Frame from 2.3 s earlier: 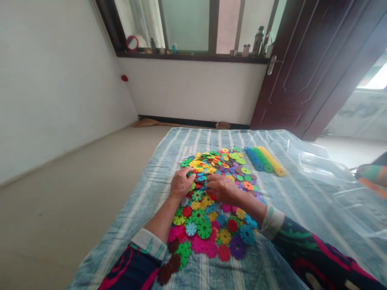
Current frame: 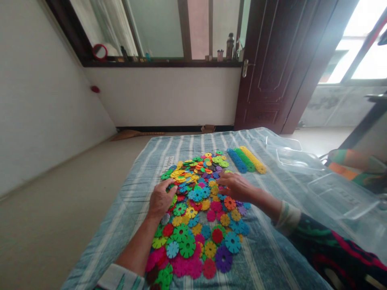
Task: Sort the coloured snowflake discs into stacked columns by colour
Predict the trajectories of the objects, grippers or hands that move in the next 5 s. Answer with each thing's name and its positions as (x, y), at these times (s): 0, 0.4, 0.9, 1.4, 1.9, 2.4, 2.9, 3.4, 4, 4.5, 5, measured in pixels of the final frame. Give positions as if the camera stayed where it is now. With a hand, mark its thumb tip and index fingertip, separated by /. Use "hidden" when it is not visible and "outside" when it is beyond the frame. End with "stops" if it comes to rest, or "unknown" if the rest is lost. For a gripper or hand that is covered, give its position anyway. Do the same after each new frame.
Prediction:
pile of mixed-colour snowflake discs: (198, 211) (199, 218) (201, 213) (201, 213) (207, 212) (202, 215) (202, 218) (207, 219) (206, 212) (208, 205) (208, 205)
left hand: (175, 186)/(176, 182) (176, 188)/(177, 183) (179, 188)/(180, 183) (184, 188)/(184, 183) (200, 204)/(202, 203) (185, 191)/(189, 188) (180, 189)/(185, 185) (211, 216)/(212, 217) (209, 211)/(213, 209) (211, 211)/(211, 205) (206, 210)/(210, 198)
right hand: (220, 192)/(217, 188) (203, 215)/(203, 213) (222, 206)/(221, 201) (242, 191)/(238, 192) (237, 203)/(234, 207) (224, 247)/(216, 231) (218, 274)/(213, 263) (234, 209)/(232, 215) (232, 210)/(232, 218) stops

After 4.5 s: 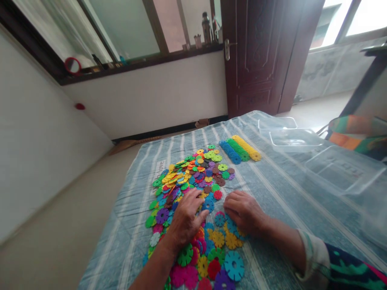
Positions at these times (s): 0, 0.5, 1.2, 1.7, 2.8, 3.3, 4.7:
left hand: (206, 212)/(206, 206) (202, 212)/(204, 199) (202, 215)/(204, 207) (207, 222)/(209, 213) (176, 202)/(179, 193) (189, 191)/(182, 181) (156, 190)/(160, 191)

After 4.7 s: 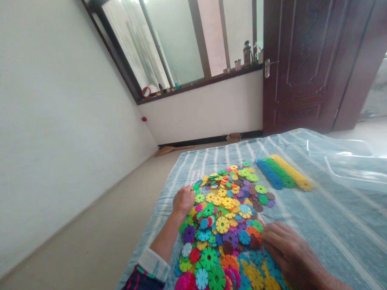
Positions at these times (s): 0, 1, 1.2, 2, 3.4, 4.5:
green snowflake disc: (193, 191) (226, 178) (277, 178) (292, 174) (292, 179) (292, 179)
pile of mixed-colour snowflake discs: (224, 227) (255, 208) stops
left hand: (193, 193)/(195, 196) (222, 179)/(220, 180) (266, 177)/(269, 180) (280, 173)/(283, 174) (226, 174)/(226, 176) (200, 179)/(197, 178)
right hand: (265, 242)/(268, 254) (299, 221)/(296, 227) (298, 219)/(295, 225) (297, 219)/(293, 223) (299, 223)/(295, 229) (298, 221)/(295, 227)

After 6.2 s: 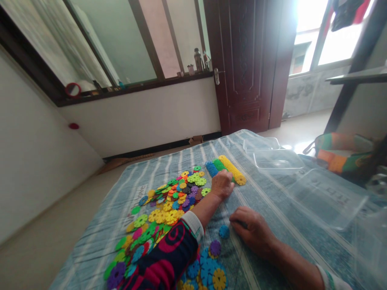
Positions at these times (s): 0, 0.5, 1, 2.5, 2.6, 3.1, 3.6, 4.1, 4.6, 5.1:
green snowflake disc: hidden hidden (161, 193) (232, 180) (232, 181) (232, 181) (231, 185) stops
green snowflake disc: hidden hidden hidden hidden hidden hidden hidden hidden (158, 202) (213, 189)
left hand: (231, 183)/(231, 180) (207, 178)/(208, 179) (158, 200)/(167, 195) (229, 183)/(232, 178) (229, 183)/(232, 179) (229, 185)/(229, 180) (226, 186)/(224, 184) (156, 210)/(161, 206) (155, 204)/(161, 202) (209, 189)/(211, 193)

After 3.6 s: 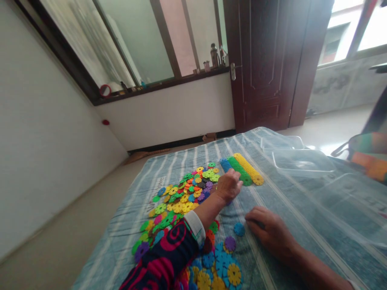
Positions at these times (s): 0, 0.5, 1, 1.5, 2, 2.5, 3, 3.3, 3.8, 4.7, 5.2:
green snowflake disc: hidden hidden (176, 192) (228, 184) (247, 179) (248, 179) (248, 182) (248, 182) (248, 182) (248, 182) hidden
green snowflake disc: hidden hidden hidden hidden hidden hidden hidden hidden (171, 201) (245, 182) (249, 181)
left hand: (240, 183)/(238, 180) (174, 199)/(177, 195) (173, 194)/(178, 192) (223, 184)/(225, 188) (244, 179)/(246, 183) (247, 183)/(246, 180) (247, 183)/(245, 181) (201, 187)/(202, 190) (169, 207)/(172, 205) (240, 181)/(242, 185) (244, 179)/(245, 181)

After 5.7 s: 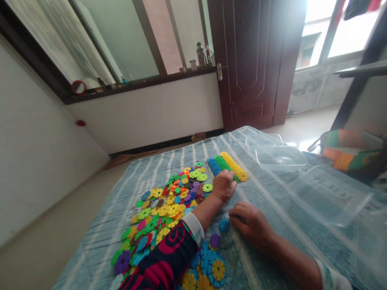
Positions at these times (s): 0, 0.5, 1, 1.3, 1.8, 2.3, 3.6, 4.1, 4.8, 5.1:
green snowflake disc: hidden hidden hidden (152, 227) (153, 214) (230, 182) (237, 181) (234, 184) stops
left hand: (234, 182)/(233, 180) (223, 187)/(224, 188) (149, 231)/(143, 234) (151, 236)/(144, 232) (155, 221)/(151, 222) (227, 182)/(230, 184) (236, 183)/(236, 181) (198, 192)/(198, 197) (141, 220)/(143, 222) (117, 229)/(121, 229)

